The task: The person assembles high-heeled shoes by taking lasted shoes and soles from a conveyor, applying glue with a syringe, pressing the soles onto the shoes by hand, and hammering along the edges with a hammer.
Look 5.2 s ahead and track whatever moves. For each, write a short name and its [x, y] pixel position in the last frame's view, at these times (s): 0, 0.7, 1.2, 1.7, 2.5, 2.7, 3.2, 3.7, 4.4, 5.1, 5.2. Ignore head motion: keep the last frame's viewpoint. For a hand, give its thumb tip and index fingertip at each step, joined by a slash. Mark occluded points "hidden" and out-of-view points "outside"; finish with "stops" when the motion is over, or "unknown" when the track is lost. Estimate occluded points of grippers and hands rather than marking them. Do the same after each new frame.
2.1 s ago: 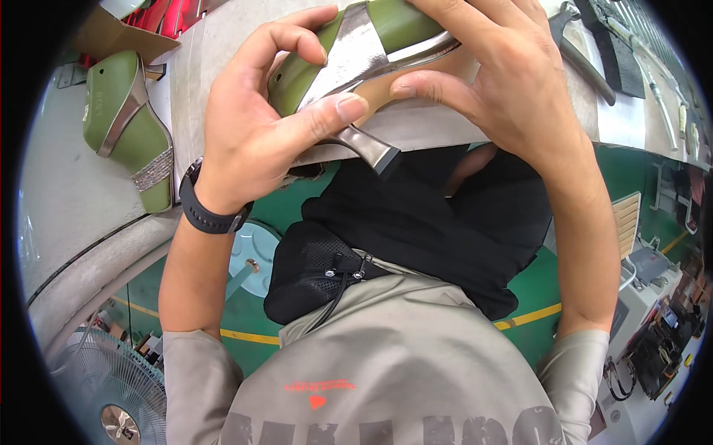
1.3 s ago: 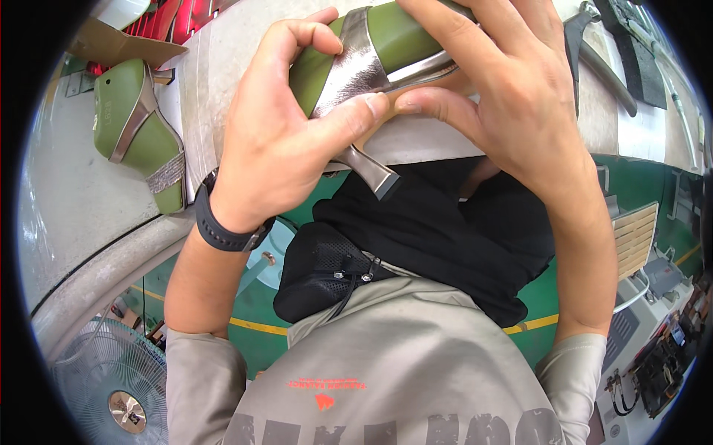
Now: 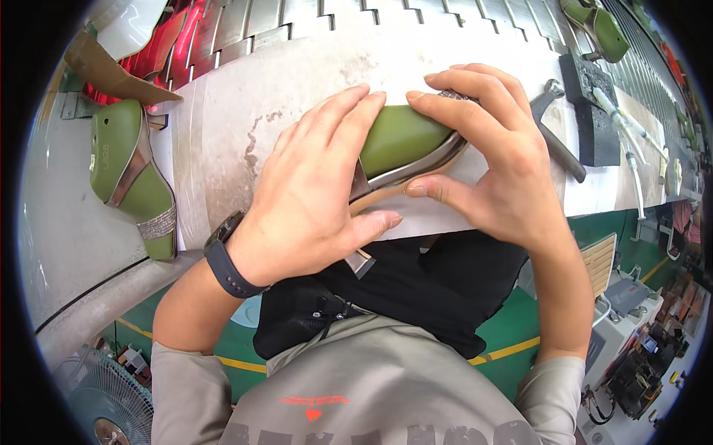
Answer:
green lasted high-heeled shoe with metallic straps: [396, 145] [393, 140] [414, 167] [425, 163] [433, 166] [430, 164] [428, 171] [395, 171] [389, 164] [389, 161] [394, 158]
cobbler's hammer: [554, 131] [554, 131] [529, 129] [574, 184] [571, 143] [573, 114] [435, 287] [432, 300] [408, 293] [411, 300] [414, 300]
left hand: [374, 206]/[382, 91] [379, 201]/[377, 89] [428, 197]/[444, 80] [426, 201]/[466, 81] [412, 218]/[452, 88] [416, 213]/[453, 86] [403, 203]/[454, 80] [403, 176]/[406, 123] [402, 166]/[403, 124] [403, 162]/[404, 120] [405, 162]/[407, 120]
right hand: [427, 181]/[422, 98] [398, 168]/[410, 71] [541, 151]/[535, 113] [537, 162]/[534, 129] [528, 119]/[527, 98] [537, 76]/[525, 73] [399, 259]/[428, 230] [398, 266]/[419, 232] [373, 283]/[388, 246] [374, 278]/[391, 248] [380, 276]/[398, 247]

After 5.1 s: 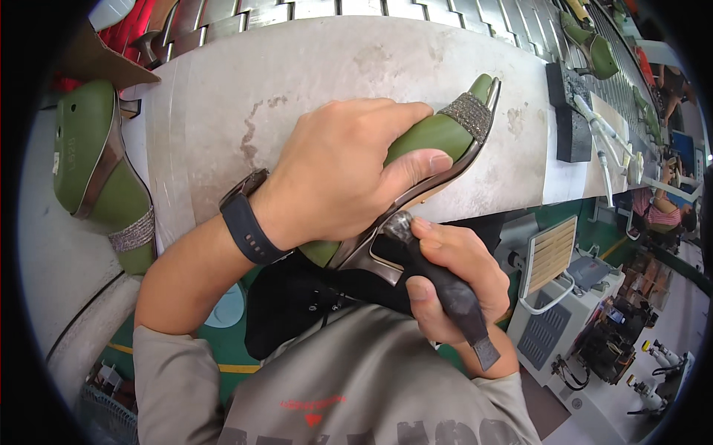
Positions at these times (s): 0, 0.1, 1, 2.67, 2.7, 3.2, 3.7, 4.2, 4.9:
green lasted high-heeled shoe with metallic straps: [412, 156] [418, 153] [448, 141] [472, 214] [467, 213] [413, 256] [341, 140] stops
cobbler's hammer: [446, 289] [448, 288] [628, 223] [637, 378] [639, 377] [586, 395] [483, 255] [510, 222] [467, 305]
left hand: [429, 157]/[428, 116] [432, 158]/[431, 116] [459, 166]/[450, 81] [526, 273]/[639, 207] [521, 273]/[638, 210] [476, 331]/[532, 299] [384, 229]/[372, 187] [370, 219]/[370, 197] [373, 221]/[370, 194]
right hand: [402, 272]/[423, 242] [408, 269]/[430, 240] [627, 208]/[615, 168] [592, 443]/[623, 352] [606, 437]/[629, 340] [543, 428]/[562, 366] [453, 244]/[447, 218] [459, 245]/[454, 192] [417, 307]/[430, 270]

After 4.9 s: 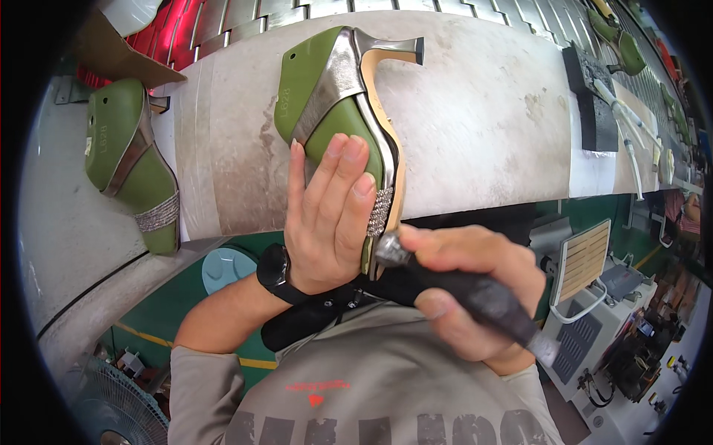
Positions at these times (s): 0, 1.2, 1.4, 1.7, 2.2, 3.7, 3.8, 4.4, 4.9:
green lasted high-heeled shoe with metallic straps: [340, 128] [339, 118] [341, 121] [342, 128] [330, 104] [338, 141] [342, 139] [340, 138] [359, 167]
cobbler's hammer: [468, 291] [469, 254] [470, 277] [481, 241] [494, 145] [488, 134] [492, 160] [493, 135] [486, 207]
left hand: [381, 207]/[366, 173] [397, 210]/[355, 159] [347, 205]/[346, 145] [311, 60]/[301, 18] [322, 72]/[315, 31] [332, 74]/[340, 48] [334, 75]/[342, 48] [339, 81]/[348, 50] [348, 106]/[363, 72]
right hand: [415, 291]/[428, 251] [424, 250]/[432, 211] [432, 273]/[441, 231] [442, 223]/[450, 167] [402, 78]/[403, 85] [467, 15]/[450, 42] [497, 57]/[474, 69] [458, 1]/[448, 29] [516, 169]/[501, 173]

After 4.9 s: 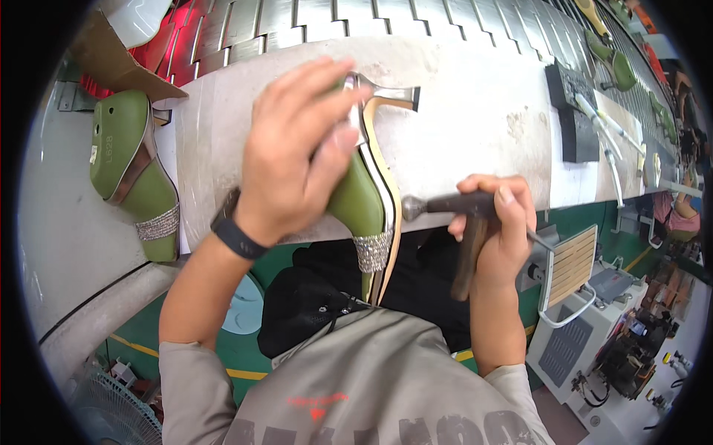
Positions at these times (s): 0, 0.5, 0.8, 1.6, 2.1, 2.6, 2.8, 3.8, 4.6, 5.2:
green lasted high-heeled shoe with metallic straps: [359, 184] [346, 181] [349, 162] [352, 151] [355, 163] [366, 173] [353, 164] outside [517, 16] [517, 16]
green lasted high-heeled shoe with metallic straps: [134, 170] [134, 170] [134, 170] [134, 170] [134, 170] [134, 170] [134, 170] [134, 169] [321, 254] [333, 261]
cobbler's hammer: [474, 217] [524, 275] [483, 216] [475, 258] [487, 251] [498, 194] [474, 102] [483, 123] [496, 227] [430, 311]
left hand: [350, 128]/[362, 96] [372, 203]/[387, 174] [384, 198]/[393, 179] [382, 193]/[396, 173] [377, 187]/[393, 163] [388, 222]/[392, 159] [395, 263]/[346, 181] [143, 159]/[125, 148] [284, 246]/[325, 225] [296, 263]/[334, 238]
right hand: [501, 182]/[486, 185] [582, 294]/[564, 267] [540, 213]/[504, 192] [516, 248]/[495, 231] [534, 241]/[505, 228] [485, 171]/[484, 147] [495, 156]/[494, 125] outside [475, 209]/[485, 174] [392, 311]/[394, 275]

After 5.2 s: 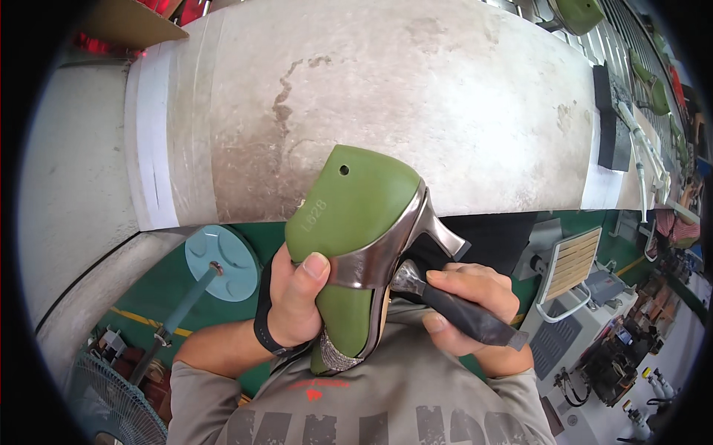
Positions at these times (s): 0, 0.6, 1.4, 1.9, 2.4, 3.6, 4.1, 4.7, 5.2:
green lasted high-heeled shoe with metallic straps: [354, 245] [351, 245] [356, 243] [352, 235] [374, 265] [357, 197] [363, 192] outside outside
cobbler's hammer: [457, 308] [481, 292] [492, 287] [489, 251] [544, 127] stops
left hand: [313, 248]/[354, 214] [321, 238]/[360, 210] [329, 243]/[370, 207] [314, 224]/[371, 208] [371, 360]/[359, 244] [332, 276]/[356, 202] [338, 271]/[362, 198] outside outside
right hand: [419, 308]/[431, 269] [424, 294]/[424, 255] [432, 286]/[430, 244] [439, 275]/[439, 237] [574, 242]/[549, 177] [399, 250]/[404, 253] [404, 243]/[408, 249] [555, 123]/[562, 119] [551, 127]/[560, 120]

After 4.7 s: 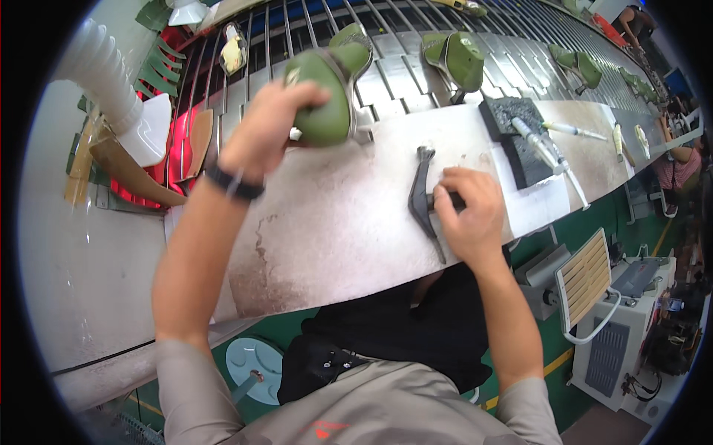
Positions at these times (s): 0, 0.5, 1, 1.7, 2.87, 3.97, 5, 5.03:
green lasted high-heeled shoe with metallic straps: [329, 89] [366, 49] stops
tan sole with heel: [198, 142] [198, 142] [274, 99] [337, 131] [341, 203] [427, 331] [271, 379] [271, 379]
green lasted shoe with glued underside: [233, 51] [233, 51] [233, 51] [239, 39] [201, 281] [197, 331] [124, 430] [123, 430]
left hand: [322, 89]/[325, 85] [275, 92]/[259, 83] [271, 108]/[275, 108] [255, 53]/[224, 50] [192, 285]/[167, 257] [201, 247]/[222, 153] [250, 431]/[278, 253] [250, 431]/[277, 254]
right hand: [442, 189]/[447, 181] [445, 192]/[451, 181] [334, 171]/[334, 119] [342, 207]/[331, 174] [343, 240]/[362, 257] [407, 337]/[391, 326] [311, 380]/[304, 372] [311, 380]/[304, 371]

